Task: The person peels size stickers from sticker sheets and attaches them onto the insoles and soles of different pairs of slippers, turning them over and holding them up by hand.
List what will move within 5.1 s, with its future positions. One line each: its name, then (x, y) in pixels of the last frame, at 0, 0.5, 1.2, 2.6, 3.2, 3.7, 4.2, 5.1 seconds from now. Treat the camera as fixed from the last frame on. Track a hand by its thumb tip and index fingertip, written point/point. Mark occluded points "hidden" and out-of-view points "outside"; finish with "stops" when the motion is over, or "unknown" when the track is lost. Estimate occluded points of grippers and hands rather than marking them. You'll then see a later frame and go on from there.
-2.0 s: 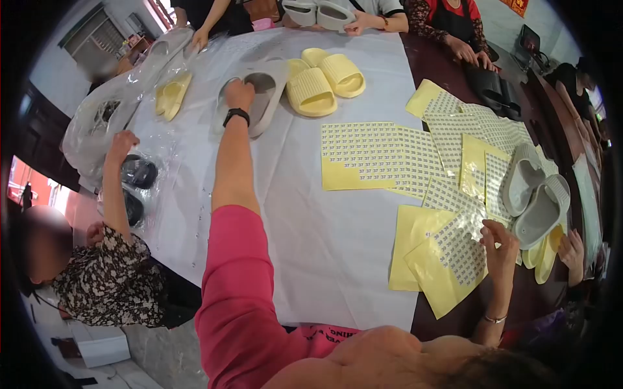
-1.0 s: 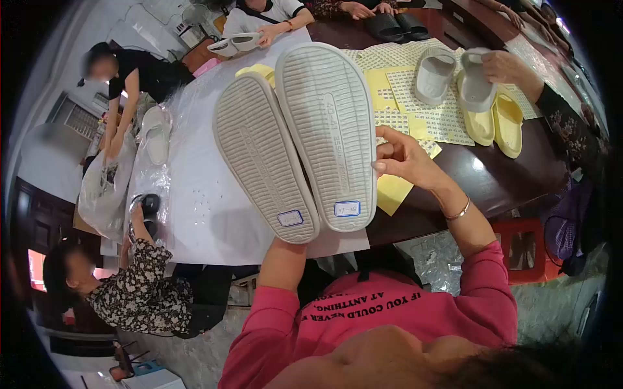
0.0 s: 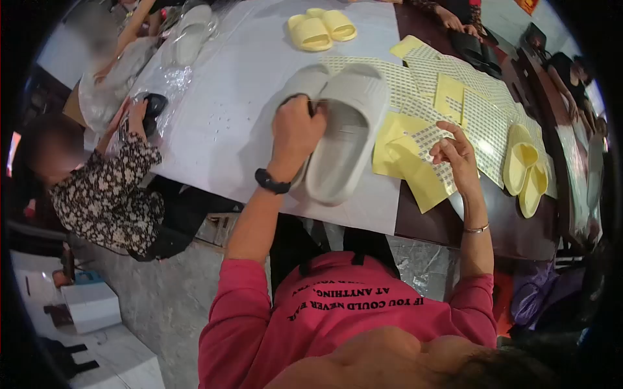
pair of grey slippers: (331, 131) (340, 143) (345, 149) (326, 145) (315, 135) stops
small round size sticker: hidden hidden hidden hidden (316, 83) (337, 124) (355, 133) (338, 170)
left hand: (322, 106)/(308, 110) (324, 97)/(312, 96) (315, 96)/(303, 100) (289, 87)/(279, 93) (269, 70)/(278, 81) (314, 121)/(320, 124) (342, 135)/(345, 135) (232, 155)/(238, 151)
right hand: (441, 141)/(434, 126) (425, 116)/(420, 112) (292, 79)/(292, 77) (228, 89)/(220, 90) (310, 78)/(289, 73) (349, 118)/(332, 109) (351, 133)/(354, 129) (324, 166)/(330, 162)

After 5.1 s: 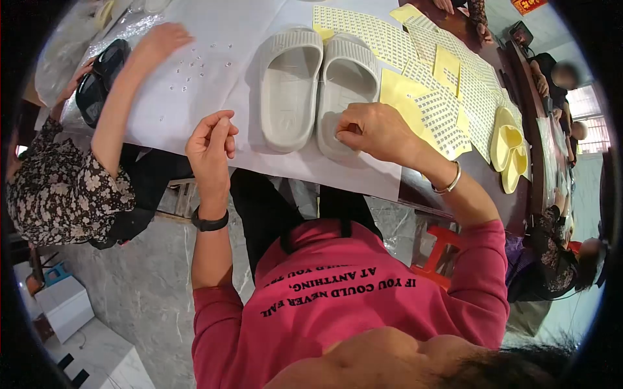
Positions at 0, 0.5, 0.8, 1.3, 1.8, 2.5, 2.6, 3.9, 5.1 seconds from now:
pair of grey slippers: (318, 92) (318, 92) (318, 92) (318, 92) (366, 93) (493, 107) (489, 102) (505, 95) (505, 95)
pair of black slippers with blue labels: (101, 81) (101, 81) (101, 81) (101, 81) (101, 81) (101, 81) (101, 81) (237, 5) (382, 67)
small round size sticker: (338, 135) (332, 147) (333, 147) (333, 147) (368, 140) hidden hidden hidden hidden
left hand: (223, 119)/(230, 113) (215, 154)/(222, 146) unknown
right hand: (343, 135)/(348, 131) (336, 149)/(348, 137) (337, 150)/(351, 138) (331, 146)/(322, 106) (370, 93)/(395, 81) (499, 108)/(501, 112) (496, 106)/(498, 109) (456, 116)/(456, 109) (460, 129)/(464, 95)

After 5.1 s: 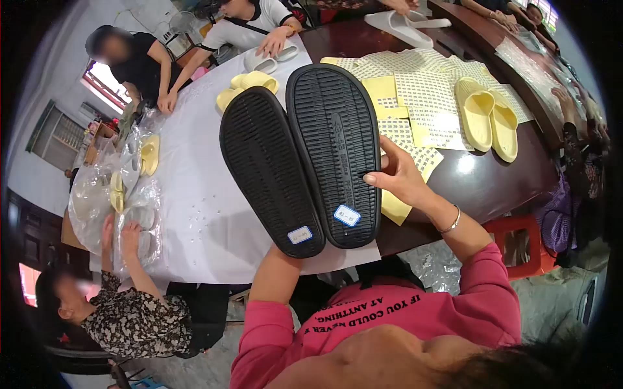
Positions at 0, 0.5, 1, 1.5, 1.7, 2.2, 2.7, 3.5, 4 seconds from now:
pair of black slippers with blue labels: (302, 159) (306, 159) (313, 159) (338, 158) (347, 160) (356, 145) (321, 179) (317, 201) (333, 207)
left hand: (293, 176)/(310, 159) (295, 172)/(316, 158) (301, 170)/(319, 156) (346, 184)/(352, 163) (351, 181)/(364, 169) (334, 189)/(337, 166) (288, 205)/(270, 203) (275, 208)/(265, 199) (285, 216)/(277, 205)
right hand: (363, 178)/(360, 137) (372, 182)/(364, 136) (375, 173)/(369, 130) (399, 166)/(391, 123) (406, 161)/(395, 121) (390, 155)/(385, 122) (393, 159)/(387, 136) (231, 166)/(230, 162) (212, 208)/(208, 207)

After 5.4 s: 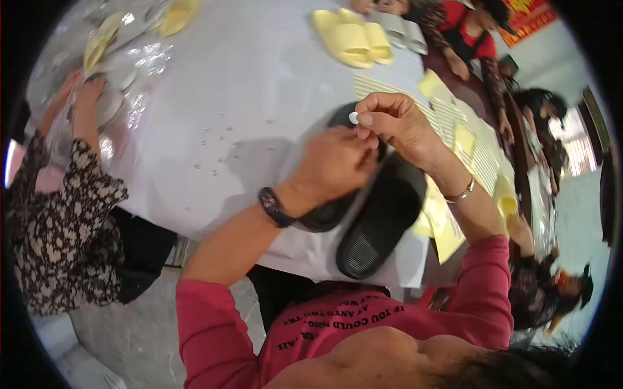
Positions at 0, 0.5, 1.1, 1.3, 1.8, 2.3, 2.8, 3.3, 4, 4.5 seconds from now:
pair of black slippers with blue labels: (365, 194) (351, 164) (351, 164) (351, 164) (351, 164) (351, 164) (351, 164) (345, 141) (505, 186) (503, 202)
small round size sticker: (354, 118) (411, 218) (413, 234) (397, 220) (390, 233) (391, 231) (401, 235) (350, 197) hidden hidden
left hand: (373, 155)/(369, 151) (347, 198)/(346, 180) (384, 259)/(388, 245) (373, 241)/(377, 227) (368, 246)/(374, 235) (369, 245)/(373, 233) (374, 244)/(377, 235) (377, 242)/(378, 237) (373, 243)/(373, 240) (371, 242)/(369, 237)
right hand: (361, 116)/(357, 119) (415, 220)/(410, 220) (419, 239)/(422, 234) (407, 229)/(406, 222) (402, 253)/(396, 236) (396, 261)/(395, 234) (386, 197)/(396, 158) (354, 144)/(358, 147) (525, 184)/(526, 189) (496, 189)/(499, 177)

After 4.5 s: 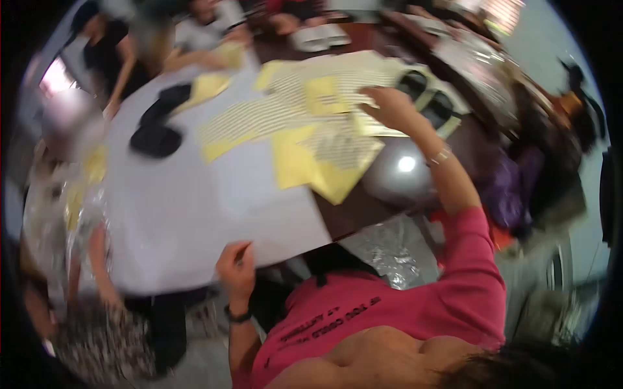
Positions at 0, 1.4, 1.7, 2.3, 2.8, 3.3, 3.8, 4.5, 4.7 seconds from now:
pair of black slippers with red labels: (161, 123) (167, 125) (166, 127) (222, 116) (275, 156) (278, 158) (235, 146) (252, 154) (252, 152)
left hand: (248, 247)/(248, 244) (162, 111)/(145, 111) (164, 113)/(154, 116) (202, 121)/(201, 123) (263, 142)/(260, 137) (283, 153)/(265, 143) (219, 157)/(229, 137) (236, 174)/(245, 152) (242, 173)/(246, 152)
right hand: (363, 106)/(363, 93) (302, 175)/(295, 166) (301, 174)/(294, 165) (301, 148)/(294, 124) (331, 104)/(312, 111) (326, 107)/(313, 117) (312, 129)/(298, 114) (305, 152)/(296, 128) (307, 151)/(297, 127)

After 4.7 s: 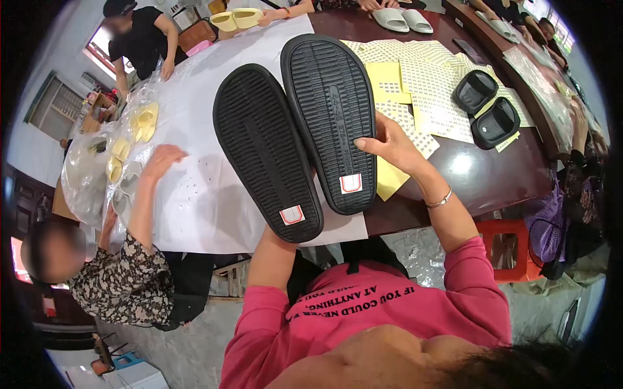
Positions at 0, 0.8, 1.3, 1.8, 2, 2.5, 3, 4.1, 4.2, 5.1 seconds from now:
pair of black slippers with red labels: (297, 136) (294, 143) (300, 162) (271, 184) (272, 180) (269, 178) (279, 171) (281, 173) (281, 173) (275, 175)
left hand: (284, 155)/(292, 134) (285, 154)/(297, 134) (287, 148)/(270, 150) (276, 157)/(266, 158) (274, 165)/(264, 159) (282, 177)/(271, 165) (285, 181)/(283, 176) (289, 182)/(286, 178) (290, 181)/(286, 177) (281, 179)/(280, 173)
right hand: (356, 142)/(349, 114) (355, 151)/(347, 122) (377, 115)/(370, 100) (356, 126)/(355, 116) (316, 106)/(317, 105) (237, 148)/(233, 144) (242, 150)/(239, 147) (241, 152)/(239, 150) (243, 150)/(240, 149) (193, 168)/(185, 174)

